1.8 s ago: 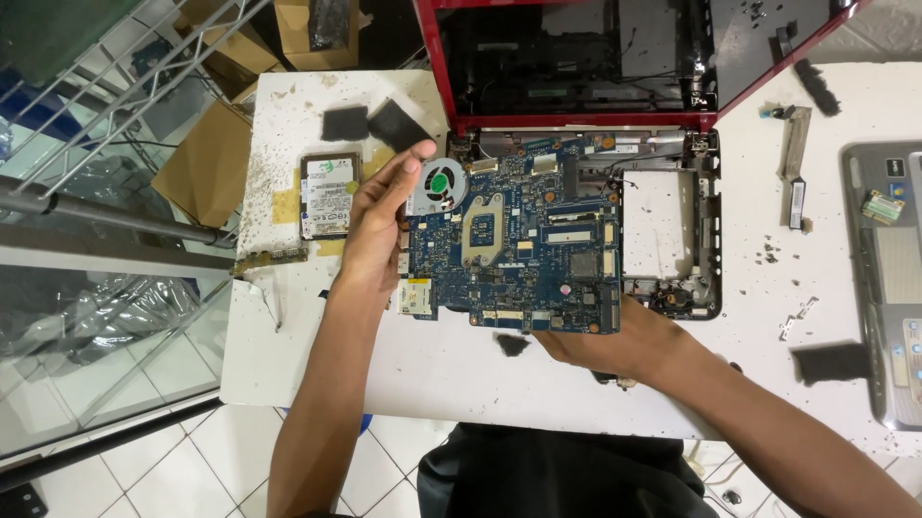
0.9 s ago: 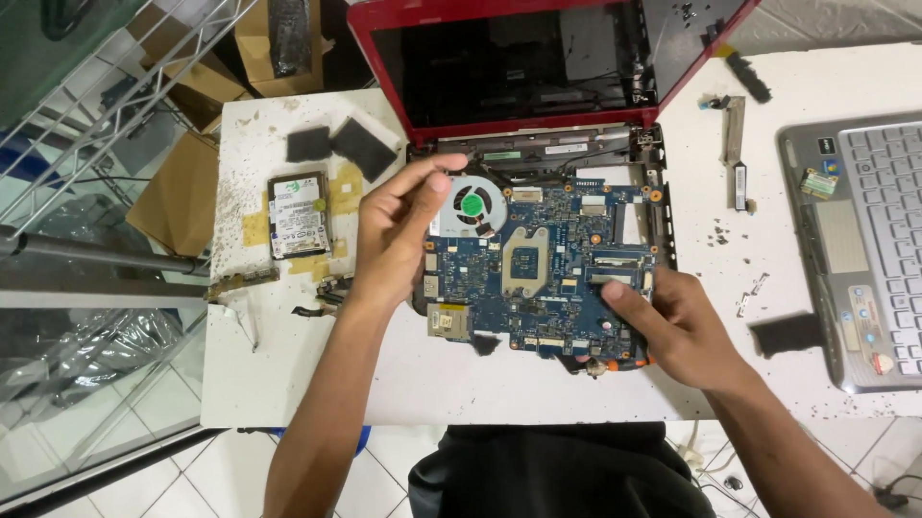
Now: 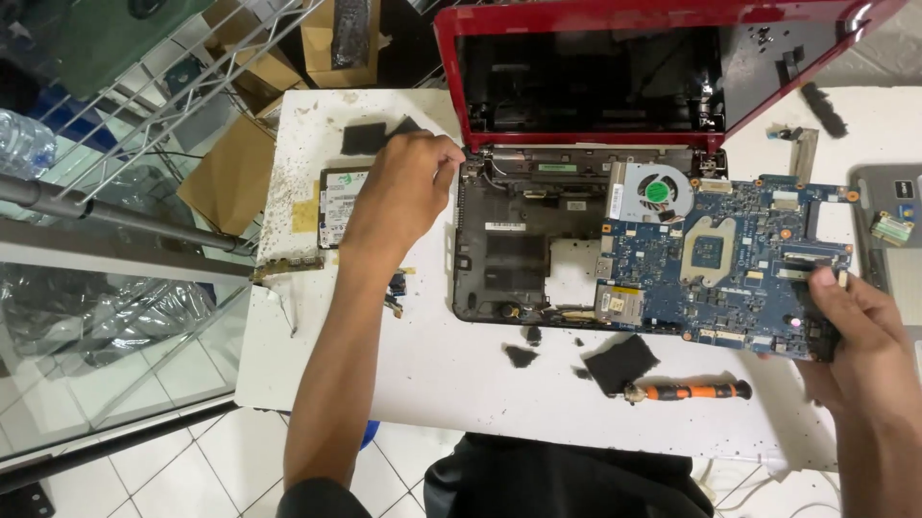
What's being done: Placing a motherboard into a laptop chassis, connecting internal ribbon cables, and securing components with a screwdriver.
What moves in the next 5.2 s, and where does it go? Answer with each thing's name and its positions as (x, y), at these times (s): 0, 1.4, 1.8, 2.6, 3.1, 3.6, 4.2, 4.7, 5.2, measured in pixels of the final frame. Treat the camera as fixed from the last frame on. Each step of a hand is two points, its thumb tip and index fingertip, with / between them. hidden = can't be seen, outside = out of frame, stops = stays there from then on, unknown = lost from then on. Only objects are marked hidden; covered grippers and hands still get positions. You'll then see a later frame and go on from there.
blue motherboard with cooling fan: (720, 262) outside outside hidden hidden (882, 302) stops
orange and black screwdriver: (689, 391) (689, 391) (689, 391) (689, 391) (668, 376) (641, 161) (502, 150) (495, 147) (489, 149)
left hand: (449, 165)/(459, 171) (450, 155)/(467, 167) (454, 163)/(471, 168) (449, 154)/(466, 160) (441, 163)/(452, 156) (446, 163)/(455, 145) (466, 210)/(460, 176) stops
right hand: (813, 269)/(790, 317) outside outside unknown

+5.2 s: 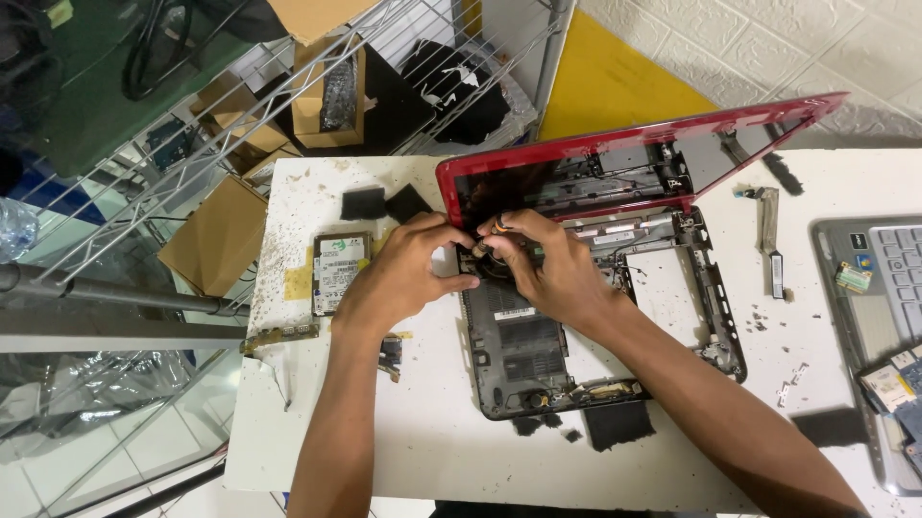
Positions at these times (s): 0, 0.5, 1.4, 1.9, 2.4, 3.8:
right hand: (488, 236)/(500, 213) (486, 233)/(496, 205) (480, 255)/(483, 242) (493, 241)/(500, 253) (490, 262)/(493, 276) (482, 240)/(492, 257)

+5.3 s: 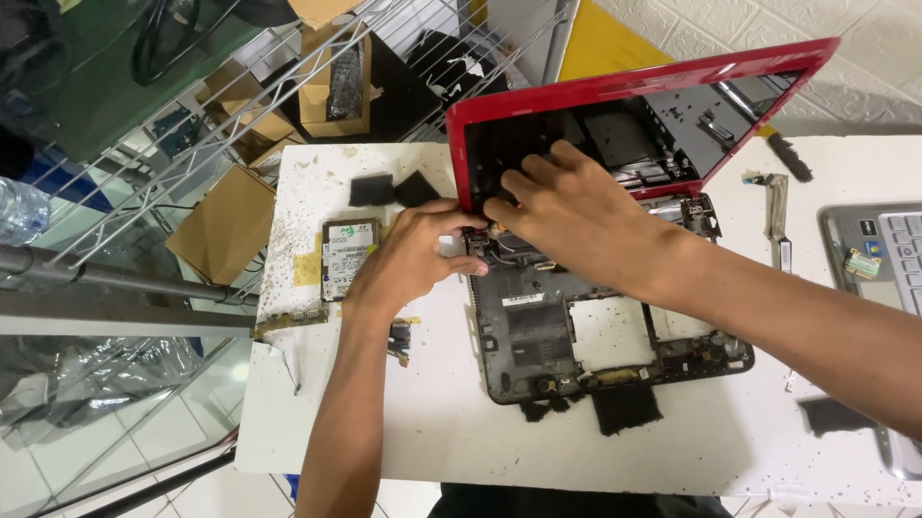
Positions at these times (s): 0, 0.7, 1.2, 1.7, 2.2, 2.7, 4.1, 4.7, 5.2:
orange and black screwdriver: (497, 227) (564, 231) (542, 238) (529, 246) (525, 247) (525, 244) (541, 230) stops
left hand: (479, 271)/(487, 224) (479, 276)/(486, 227) (484, 276)/(483, 227) (500, 248)/(501, 225) (484, 252)/(487, 232) (498, 250)/(497, 253) (473, 249)/(477, 232) (477, 268)/(474, 242) (477, 267)/(482, 238)
right hand: (526, 204)/(517, 213) (576, 245)/(573, 238) (553, 246)/(548, 236) (548, 251)/(543, 241) (546, 251)/(539, 239) (548, 254)/(544, 243) (563, 245)/(557, 235) stops

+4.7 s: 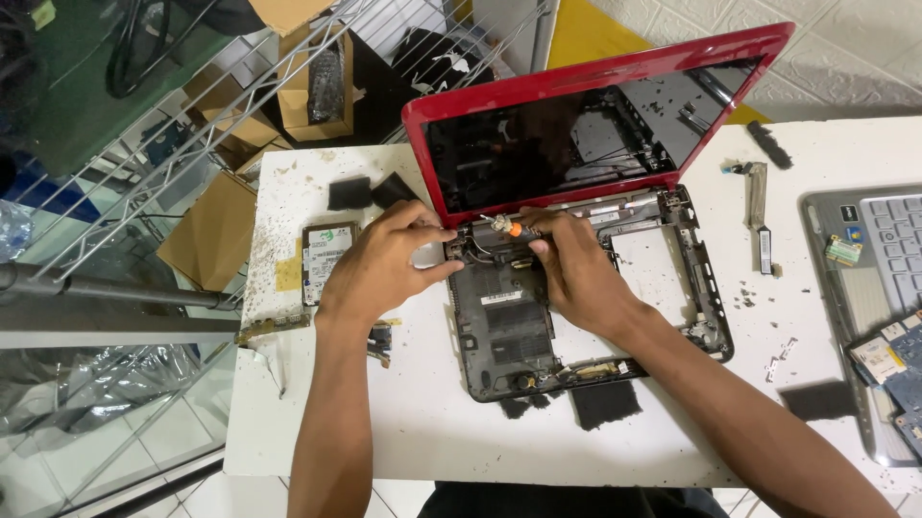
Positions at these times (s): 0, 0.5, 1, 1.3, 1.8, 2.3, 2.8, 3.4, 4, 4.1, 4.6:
orange and black screwdriver: (516, 229) (515, 227) (512, 225) (513, 225) (511, 228) (512, 226) (547, 214) (659, 443) (673, 433) stops
open laptop chassis with red screen lid: (568, 207) (570, 213) (575, 216) (575, 215) (577, 221) (580, 219) (594, 215) (590, 214) (591, 221) stops
left hand: (453, 268)/(450, 242) (454, 266)/(458, 238) (459, 269)/(452, 240) (449, 250)/(442, 232) (422, 164)/(452, 146) (419, 177)/(451, 186) (431, 174)/(449, 197) (433, 178)/(443, 201) stops
right hand: (536, 246)/(533, 233) (537, 245)/(534, 233) (539, 248)/(537, 238) (543, 249)/(539, 239) (539, 250)/(534, 239) (540, 252)/(537, 239) (579, 238)/(563, 226) (700, 445)/(690, 430) (887, 421)/outside outside outside

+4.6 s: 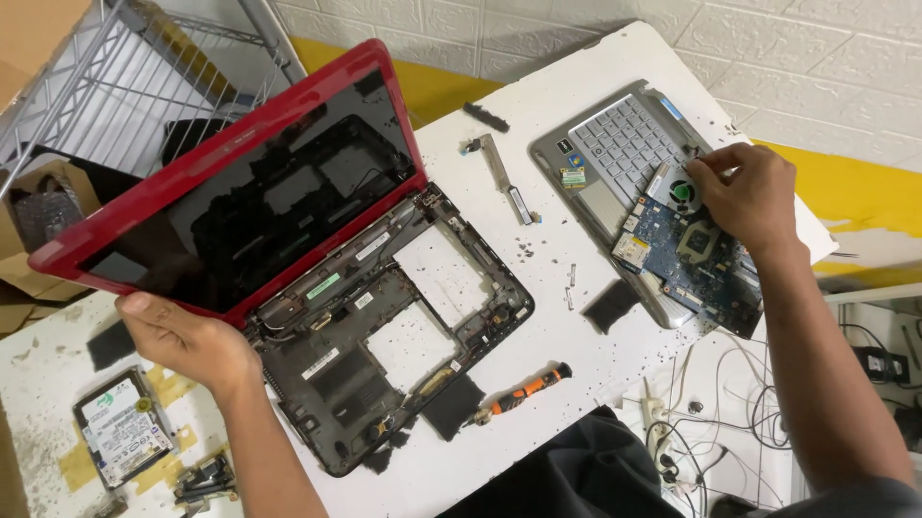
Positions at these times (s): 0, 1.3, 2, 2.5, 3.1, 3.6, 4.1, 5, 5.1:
blue motherboard with cooling fan: (694, 248) (725, 263) (374, 371) (343, 373) (355, 367) stops
open laptop chassis with red screen lid: (343, 259) (333, 259) (302, 285) (304, 278) stops
left hand: (133, 298)/(173, 323) (130, 306)/(172, 320) (116, 321)/(171, 323) (134, 299)/(187, 316) (130, 305)/(186, 325) (132, 306)/(186, 332) stops
right hand: (695, 165)/(704, 168) (773, 168)/(782, 197) (261, 318)/(272, 302) (219, 328)/(218, 301) (245, 318)/(244, 301) (260, 315)/(262, 297) (258, 312)/(261, 296) (258, 323)/(261, 310) (259, 324)/(261, 312)

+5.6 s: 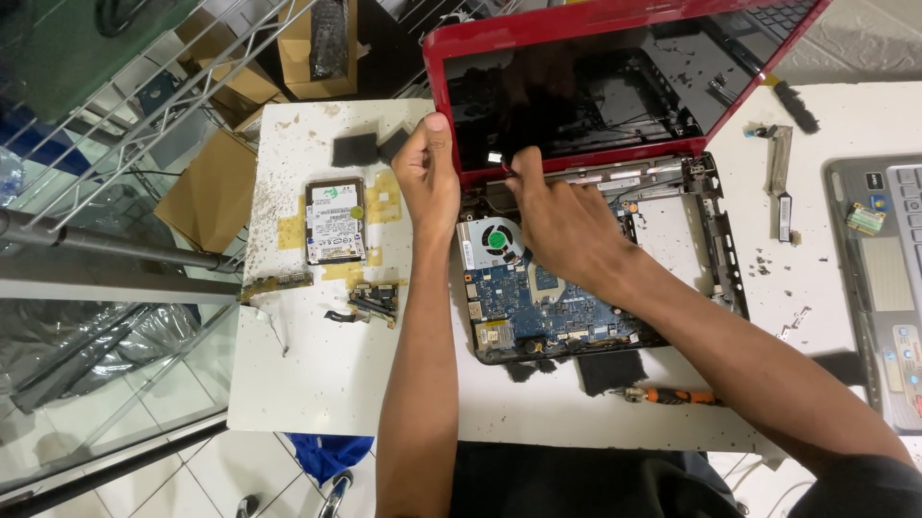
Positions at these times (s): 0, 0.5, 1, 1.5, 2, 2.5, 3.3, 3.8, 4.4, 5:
right hand: (516, 187)/(518, 179) (520, 183)/(517, 173) (517, 188)/(521, 181) (517, 189)/(521, 181) (527, 182)/(530, 176) (524, 187)/(528, 179) (513, 198)/(511, 199) (494, 209)/(490, 210) (496, 211)/(478, 197) (480, 223)/(469, 206)

